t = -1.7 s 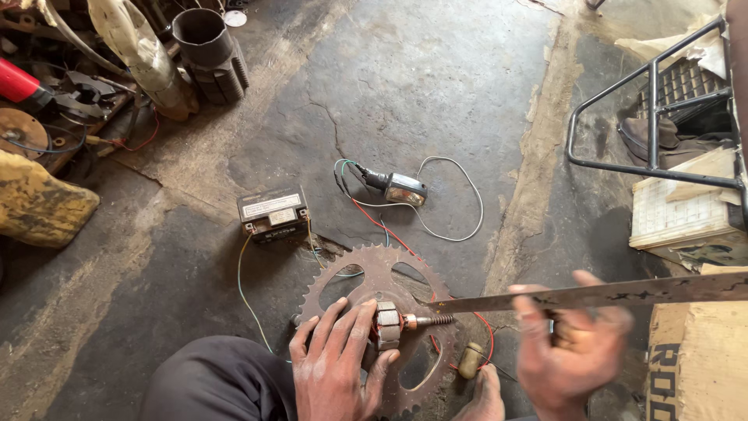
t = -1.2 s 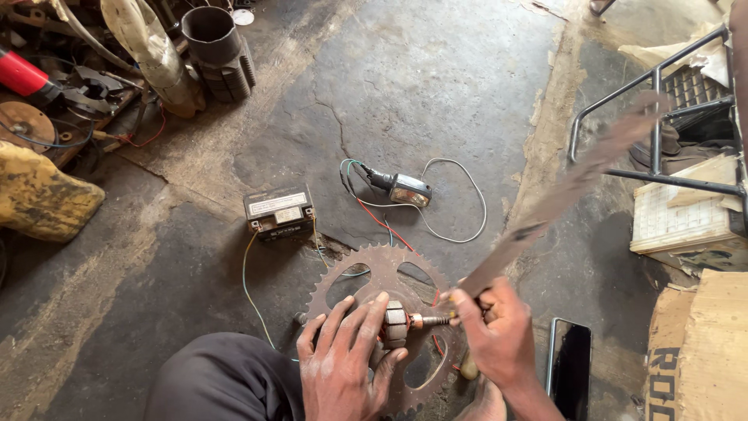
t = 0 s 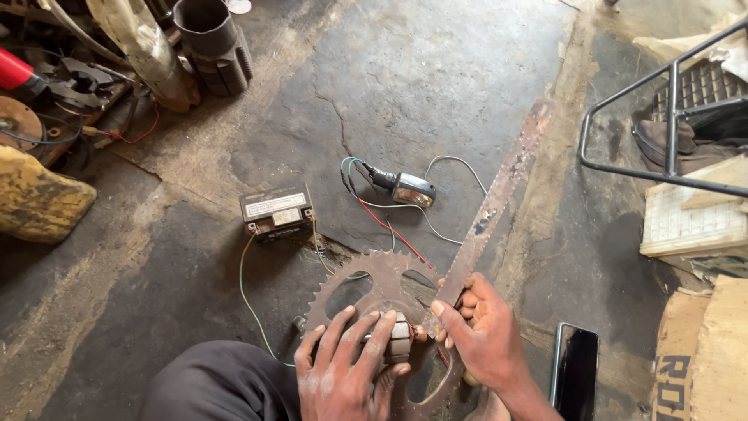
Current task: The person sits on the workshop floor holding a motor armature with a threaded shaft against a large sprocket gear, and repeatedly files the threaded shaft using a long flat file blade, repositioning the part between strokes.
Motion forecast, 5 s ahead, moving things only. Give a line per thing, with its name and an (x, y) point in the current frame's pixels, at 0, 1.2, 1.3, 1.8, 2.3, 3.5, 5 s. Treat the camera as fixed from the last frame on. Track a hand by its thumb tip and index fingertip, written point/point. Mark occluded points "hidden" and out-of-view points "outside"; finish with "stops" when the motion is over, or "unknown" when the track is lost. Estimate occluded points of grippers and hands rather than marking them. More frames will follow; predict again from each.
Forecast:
long rusty flat saw blade: (491, 214) (512, 212) (518, 234) (535, 249) (546, 255) (546, 248) (525, 226)
left hand: (407, 365)/(388, 315) (401, 357)/(385, 308) (398, 359)/(381, 310) (394, 364)/(376, 315) (397, 367)/(379, 318) (400, 370)/(382, 321) (389, 379)/(388, 332)
right hand: (437, 308)/(442, 294) (442, 296)/(449, 286) (464, 290)/(468, 277) (441, 309)/(450, 303) (449, 300)/(441, 327) (447, 306)/(448, 332) (441, 325)/(443, 315)

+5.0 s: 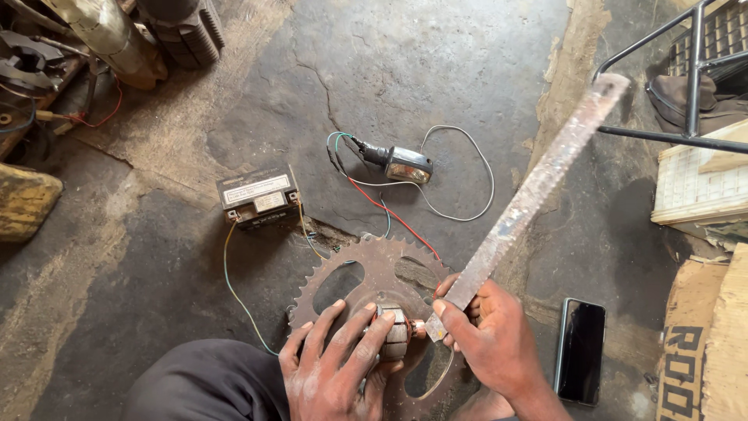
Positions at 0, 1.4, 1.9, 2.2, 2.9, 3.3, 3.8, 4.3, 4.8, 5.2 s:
long rusty flat saw blade: (529, 199) (563, 215) (547, 219) (532, 213) (547, 215) (556, 219) (561, 208) (559, 221) (544, 220) (566, 227)
motor armature with threaded shaft: (397, 331) (396, 315) (391, 317) (398, 323) stops
left hand: (388, 365)/(385, 317) (401, 345)/(376, 289) (405, 351)/(368, 292) (395, 357)/(379, 300) (403, 359)/(385, 301) stops
right hand: (441, 306)/(443, 295) (445, 289)/(452, 270) (436, 294)/(444, 276) (444, 295)/(446, 275) (438, 300)/(442, 284) (441, 302)/(442, 286) (436, 302)/(441, 287) (442, 298)/(445, 283) (432, 299)/(435, 285) (437, 297)/(441, 283)

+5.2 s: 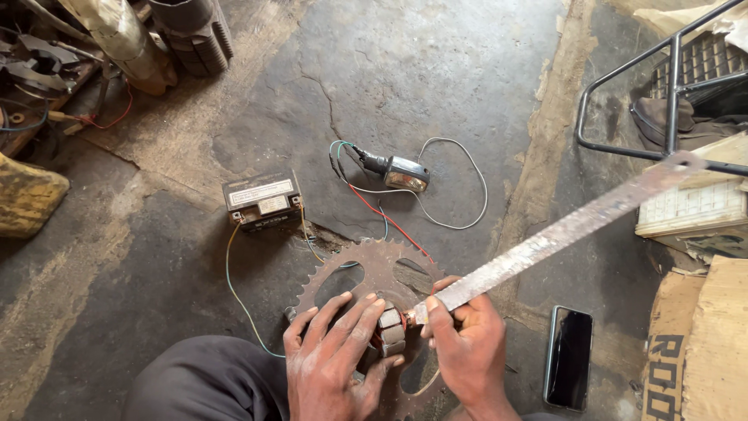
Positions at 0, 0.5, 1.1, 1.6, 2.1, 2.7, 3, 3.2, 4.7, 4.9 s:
long rusty flat saw blade: (555, 236) (534, 218) (522, 215) (513, 197) (534, 220) (511, 227) (517, 226) (510, 225) (516, 223) (511, 217)

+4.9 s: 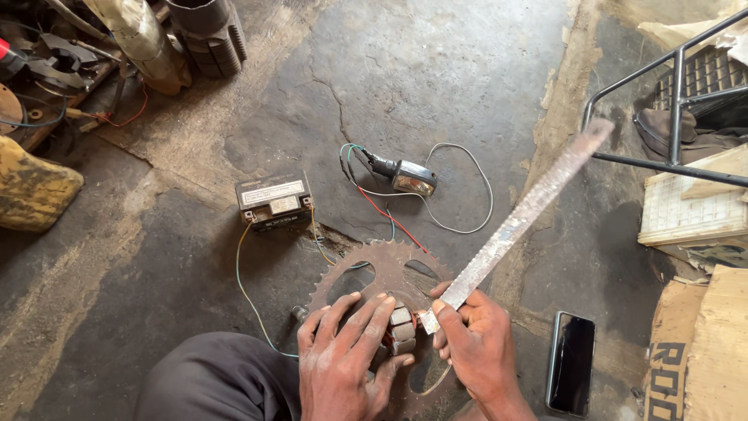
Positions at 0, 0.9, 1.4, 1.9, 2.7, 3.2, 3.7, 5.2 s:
long rusty flat saw blade: (517, 222) (574, 280) (549, 239) (543, 230) (563, 253) (561, 250) (554, 254) (541, 214)
motor armature with threaded shaft: (404, 327) (404, 353) (405, 310) (406, 298) (402, 323) (401, 322) (399, 322) (405, 325)
left hand: (406, 360)/(387, 301) (385, 353)/(386, 331) (409, 339)/(388, 283) (409, 323)/(389, 271) (406, 352)/(386, 297) (403, 352)/(383, 298) (398, 350)/(381, 296) (412, 353)/(385, 299)
right hand: (439, 306)/(434, 297) (485, 332)/(482, 314) (443, 292)/(450, 299) (447, 274)/(448, 271) (440, 310)/(443, 314) (439, 306)/(443, 301) stops

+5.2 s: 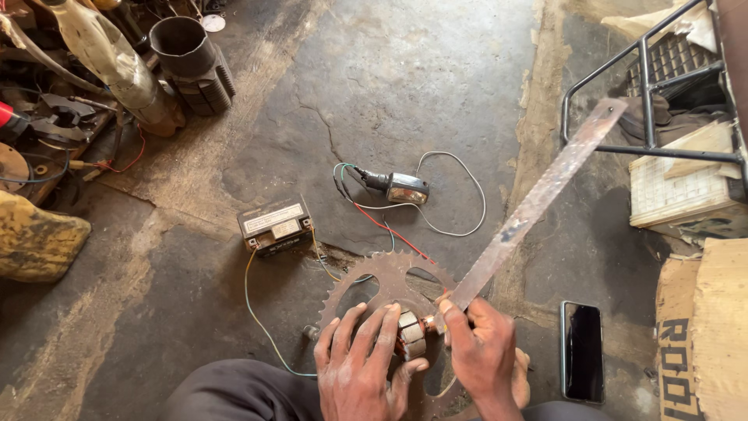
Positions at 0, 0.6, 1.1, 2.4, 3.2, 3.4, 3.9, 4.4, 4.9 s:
long rusty flat saw blade: (532, 209) (527, 209) (537, 212) (573, 244) (592, 252) (580, 250) (577, 244) (586, 258) (599, 268)
right hand: (449, 306)/(444, 305) (449, 306)/(446, 312) (454, 307)/(451, 314) (444, 319)/(444, 328) (448, 317)/(450, 333) (449, 316)/(452, 333) (441, 316)/(453, 338) (446, 317)/(452, 326) (455, 315)/(454, 329)

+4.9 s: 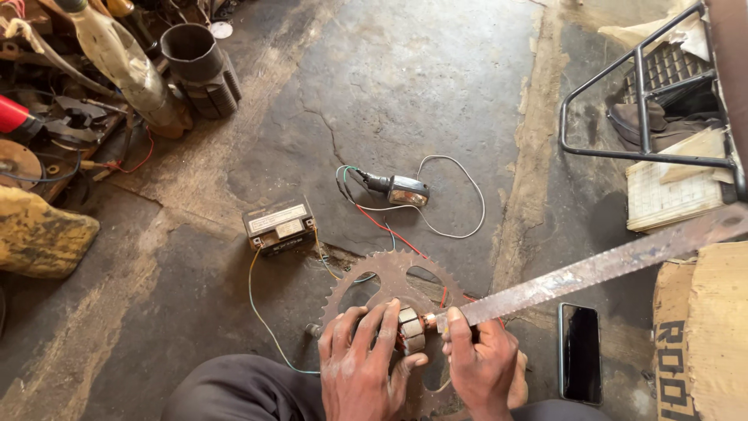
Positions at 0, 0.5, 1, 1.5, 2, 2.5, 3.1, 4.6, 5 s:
long rusty flat saw blade: (596, 270) (584, 252) (578, 246) (626, 295) (626, 293) (599, 260) (632, 264) (560, 269) (559, 266)
motor armature with threaded shaft: (414, 329) (413, 329) (411, 321) (406, 308) (401, 316) (400, 306) (393, 295) (408, 330) (409, 329)
left hand: (422, 357)/(393, 304) (421, 358)/(390, 305) (421, 348)/(391, 297) (415, 333)/(387, 285) (414, 342)/(381, 294) (417, 336)/(400, 282) (428, 345)/(411, 341) (423, 362)/(397, 298) (425, 361)/(398, 299)
right hand: (455, 315)/(453, 330) (445, 311)/(459, 329) (447, 302)/(465, 329) (499, 283)/(493, 297) (534, 291)/(534, 273) (483, 280)/(498, 254) (492, 275)/(510, 253) (447, 307)/(442, 320) (450, 305)/(447, 324)

